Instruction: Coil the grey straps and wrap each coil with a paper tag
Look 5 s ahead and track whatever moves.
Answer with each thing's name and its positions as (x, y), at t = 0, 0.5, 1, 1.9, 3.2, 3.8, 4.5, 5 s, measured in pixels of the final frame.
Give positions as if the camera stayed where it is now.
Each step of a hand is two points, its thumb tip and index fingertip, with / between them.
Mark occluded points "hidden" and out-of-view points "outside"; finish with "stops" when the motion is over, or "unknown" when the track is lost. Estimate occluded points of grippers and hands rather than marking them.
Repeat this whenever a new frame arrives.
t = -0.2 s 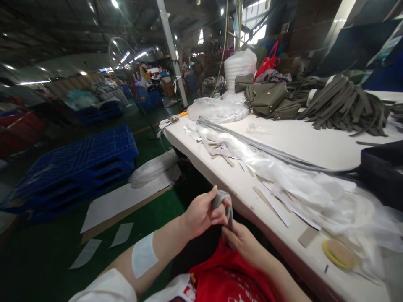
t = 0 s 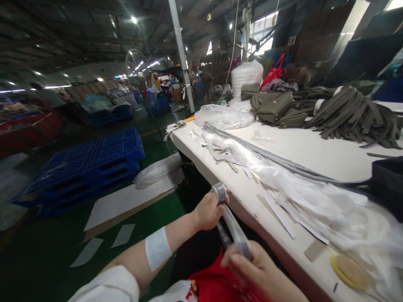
grey strap in clear sleeve: (229, 218) (238, 221) (243, 219) (237, 212) (240, 235) (243, 283) (234, 278) (233, 277)
white paper tag strip: (281, 215) (281, 215) (281, 215) (281, 215) (281, 215) (281, 215) (276, 205) (277, 205)
left hand: (226, 206)/(231, 200) (237, 208)/(244, 231) (239, 220)/(232, 231) (243, 224)/(236, 219) (237, 218)/(243, 218) (246, 260)/(253, 267) (240, 250)/(244, 261) (239, 249)/(241, 260)
right hand: (232, 247)/(225, 261) (237, 229)/(229, 224) (249, 224)/(248, 223) (243, 232)/(237, 243) (240, 240)/(239, 235) (247, 278)/(245, 272) (281, 213)/(282, 219) (287, 214)/(288, 218)

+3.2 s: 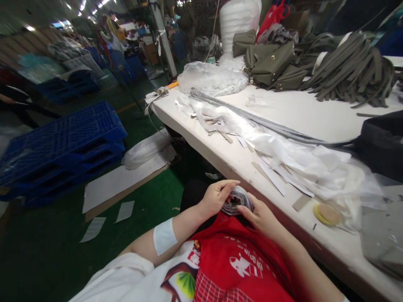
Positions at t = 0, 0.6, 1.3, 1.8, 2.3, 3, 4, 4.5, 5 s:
grey strap in clear sleeve: (237, 201) (240, 237) (232, 235) (232, 234) (232, 233) (233, 232) (234, 234) stops
white paper tag strip: (273, 178) (273, 178) (270, 171) (270, 170) (266, 175) (253, 203) (240, 212) stops
left hand: (235, 186)/(239, 186) (243, 220)/(249, 224) (238, 213)/(240, 220) (237, 212)/(238, 220) (237, 212)/(239, 220) (235, 209)/(238, 219) (239, 215)/(238, 224) (240, 218)/(245, 224) (241, 216)/(240, 224)
right hand: (237, 205)/(236, 200) (245, 234)/(242, 229) (274, 178)/(274, 182) (280, 178)/(279, 181) (268, 179)/(268, 181) (261, 207)/(271, 216) (240, 212)/(241, 217) (236, 208)/(236, 215) (244, 208)/(241, 217)

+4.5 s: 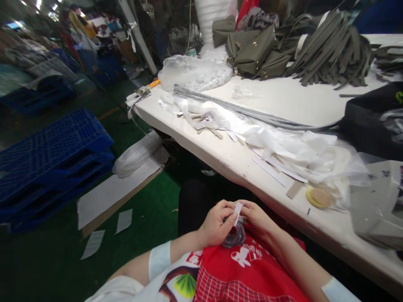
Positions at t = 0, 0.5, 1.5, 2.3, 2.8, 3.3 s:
grey strap in clear sleeve: (234, 233) (234, 232) (234, 221) (255, 206) (261, 209) (253, 201)
white paper tag strip: (237, 211) (238, 212) (239, 209) (263, 206) (269, 211) (259, 205)
left hand: (237, 216)/(242, 220) (237, 213)/(238, 221) (244, 210)/(242, 205) (260, 202)/(254, 196) (266, 207)/(261, 201) (261, 203)/(256, 198)
right hand: (232, 205)/(233, 212) (240, 205)/(238, 214) (247, 221)/(235, 210) outside outside (300, 219)/(297, 225)

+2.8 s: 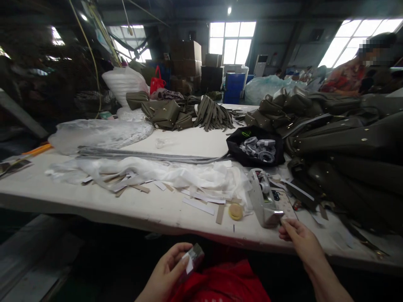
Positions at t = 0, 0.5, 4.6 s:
grey strap in clear sleeve: (191, 262) (184, 257) hidden
right hand: (280, 219)/(282, 225) (220, 249)/(224, 254) unknown

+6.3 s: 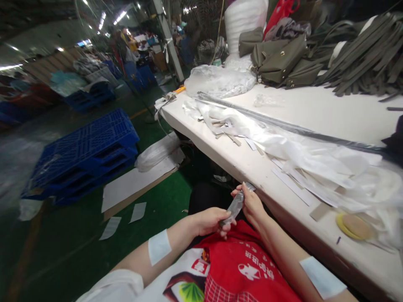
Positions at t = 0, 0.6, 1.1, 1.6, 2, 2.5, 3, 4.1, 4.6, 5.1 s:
grey strap in clear sleeve: (236, 206) (229, 205) (230, 192) (240, 198) (228, 189) (232, 196) (233, 185) (227, 181) (213, 178) (227, 177)
left hand: (233, 213)/(234, 226) (221, 210)/(224, 224) (224, 172)/(230, 172) (236, 195)/(241, 212) (225, 179)/(230, 169) (227, 185)/(239, 205) (233, 191)/(233, 190) (231, 188)/(228, 185) (204, 158)/(214, 180) unknown
right hand: (242, 183)/(238, 189) (243, 198)/(244, 199) (227, 208)/(223, 219) (249, 201)/(237, 184) (230, 214)/(225, 229) (234, 200)/(225, 195) (242, 195)/(240, 204) (238, 191)/(235, 198) (236, 186)/(232, 194) (233, 196)/(231, 205)

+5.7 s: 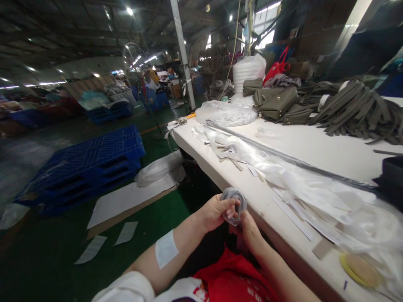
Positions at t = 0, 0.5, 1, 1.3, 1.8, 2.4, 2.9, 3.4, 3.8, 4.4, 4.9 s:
grey strap in clear sleeve: (234, 206) (243, 215) (244, 221) (255, 279) (248, 276) (247, 276) (244, 272) stops
left hand: (233, 200)/(236, 205) (235, 200)/(239, 198) (236, 205)/(242, 206) (259, 256)/(264, 241) (250, 254)/(252, 263) (250, 254)/(250, 264) (249, 249)/(251, 259) stops
right hand: (244, 207)/(232, 219) (246, 218)/(247, 224) (247, 225)/(246, 221) (258, 271)/(256, 269) (247, 279)/(245, 275) (246, 282)/(245, 279) (291, 226)/(292, 220) (297, 221)/(297, 224) (294, 224)/(292, 223) (294, 221)/(293, 223) (299, 206)/(298, 207)

